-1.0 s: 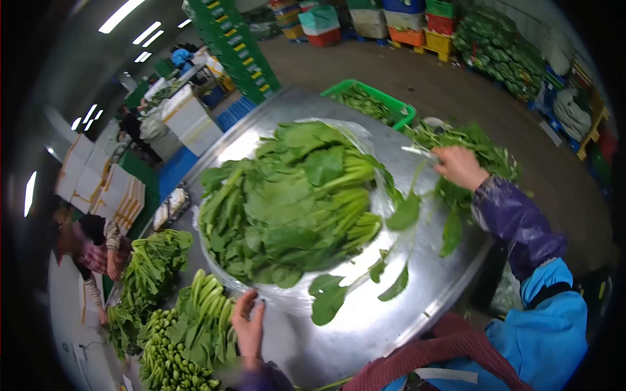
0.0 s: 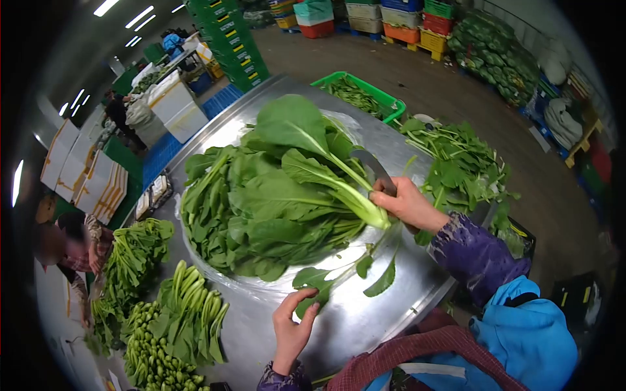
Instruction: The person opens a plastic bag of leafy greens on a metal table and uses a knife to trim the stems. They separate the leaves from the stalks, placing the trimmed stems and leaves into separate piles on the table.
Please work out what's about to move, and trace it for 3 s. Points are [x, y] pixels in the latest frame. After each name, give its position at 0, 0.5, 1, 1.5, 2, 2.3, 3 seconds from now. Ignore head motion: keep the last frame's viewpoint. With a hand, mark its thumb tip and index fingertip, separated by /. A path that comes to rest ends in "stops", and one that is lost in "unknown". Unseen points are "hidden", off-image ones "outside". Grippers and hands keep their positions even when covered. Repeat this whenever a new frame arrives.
small knife: [376, 170] [360, 242] [363, 214] [365, 197] [382, 241] [372, 280] [390, 268]
bok choy with thick pale stalk: [328, 171] [299, 316] [352, 315] [333, 311] [320, 299] [362, 315] [326, 295]
slender leafy green stalk: hidden hidden hidden [324, 217] [331, 238] [336, 275] [318, 268]
left hand: [317, 305]/[313, 291] [354, 309]/[348, 292] [362, 309]/[354, 296] [345, 307]/[331, 288] [362, 302]/[369, 290] [383, 308]/[371, 297] [347, 301]/[333, 270]
right hand: [372, 196]/[376, 200] [360, 269]/[354, 278] [380, 269]/[369, 255] [361, 213]/[364, 205] [372, 267]/[378, 256] [380, 277]/[375, 266] [386, 282]/[377, 272]

